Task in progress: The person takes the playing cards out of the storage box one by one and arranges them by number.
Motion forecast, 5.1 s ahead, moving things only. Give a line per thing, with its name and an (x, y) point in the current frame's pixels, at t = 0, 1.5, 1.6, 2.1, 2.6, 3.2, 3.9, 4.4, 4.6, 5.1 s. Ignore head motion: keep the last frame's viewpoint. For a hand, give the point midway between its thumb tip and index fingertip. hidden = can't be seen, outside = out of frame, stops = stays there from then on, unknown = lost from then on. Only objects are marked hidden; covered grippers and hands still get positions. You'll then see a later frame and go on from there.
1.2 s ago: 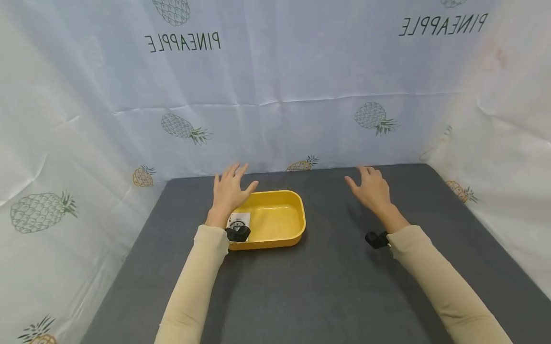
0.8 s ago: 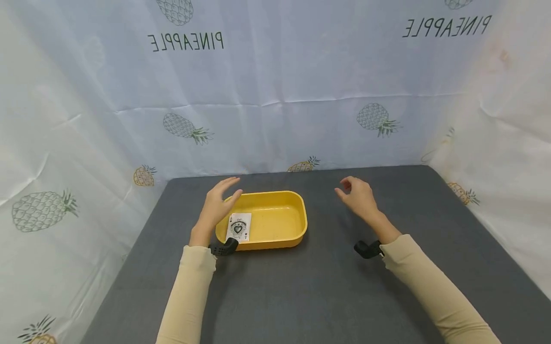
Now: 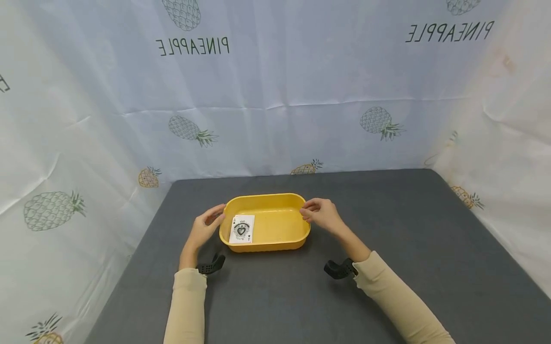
ace of spades playing card: (242, 229) (242, 229) (242, 229) (242, 227) (241, 227) (243, 226) (252, 217) (265, 197) (276, 190) (298, 183)
right hand: (302, 211) (253, 229) (252, 228) (251, 230) (247, 230) (251, 229) (258, 221) (273, 200) (285, 192) (309, 184)

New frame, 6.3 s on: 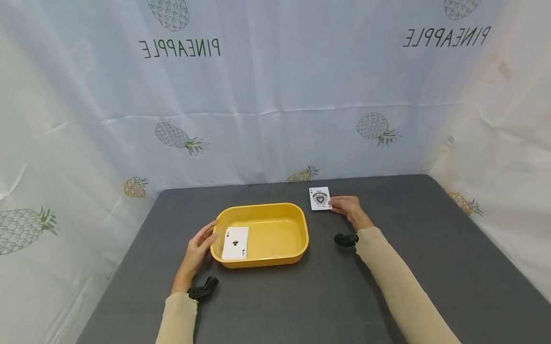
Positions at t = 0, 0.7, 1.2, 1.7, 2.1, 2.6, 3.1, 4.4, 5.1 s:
right hand: (332, 201) (329, 203) (328, 202) (307, 201) (281, 219) (260, 235) (252, 241) (240, 245) (242, 243)

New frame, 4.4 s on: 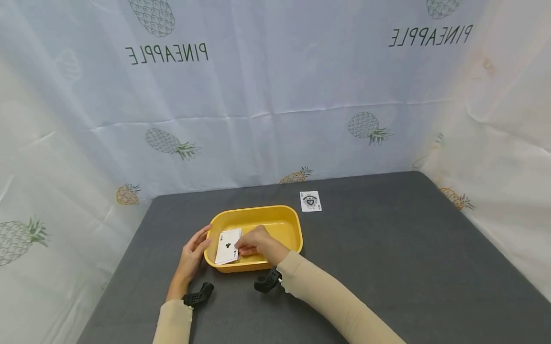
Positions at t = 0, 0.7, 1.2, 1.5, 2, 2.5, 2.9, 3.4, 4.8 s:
ace of clubs playing card: (228, 246) (229, 245) (234, 244) (234, 243) (236, 243) (241, 241) (247, 236) (263, 223) (317, 198)
right hand: (235, 248) (236, 247) (242, 246) (240, 249) (243, 246) (250, 246) (258, 239) (276, 224) (330, 201)

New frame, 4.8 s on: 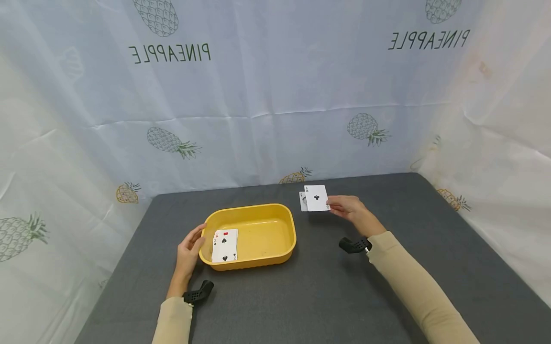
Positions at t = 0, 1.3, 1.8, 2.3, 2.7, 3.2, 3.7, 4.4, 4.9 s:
ace of clubs playing card: (317, 198) (337, 197) stops
right hand: (329, 201) (350, 200) (352, 201) (352, 203) (353, 203) (342, 206) (319, 215) (289, 228) (269, 232)

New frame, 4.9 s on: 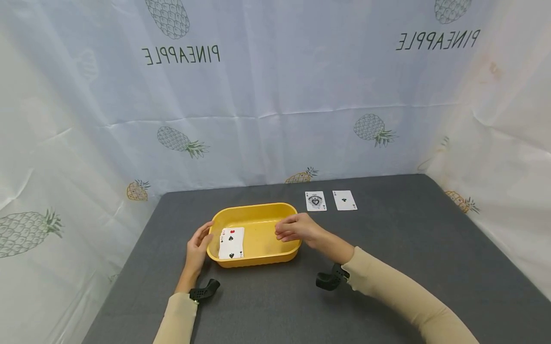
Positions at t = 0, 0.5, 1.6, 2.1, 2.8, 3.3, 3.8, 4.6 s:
two of spades playing card: (232, 247) (232, 247) (232, 247) (232, 247) (229, 244) (233, 238) (247, 233) (280, 225)
right hand: (275, 230) (264, 234) (246, 249) (239, 250) (235, 249) (239, 243) (255, 238) (292, 230)

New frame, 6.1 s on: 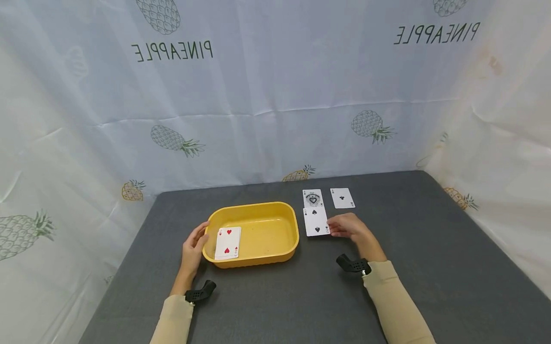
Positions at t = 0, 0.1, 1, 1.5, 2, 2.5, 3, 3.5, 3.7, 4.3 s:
right hand: (327, 226) (328, 228) (329, 233) (329, 233) (329, 231) (310, 229) (278, 238) (252, 245) (247, 245) (240, 245)

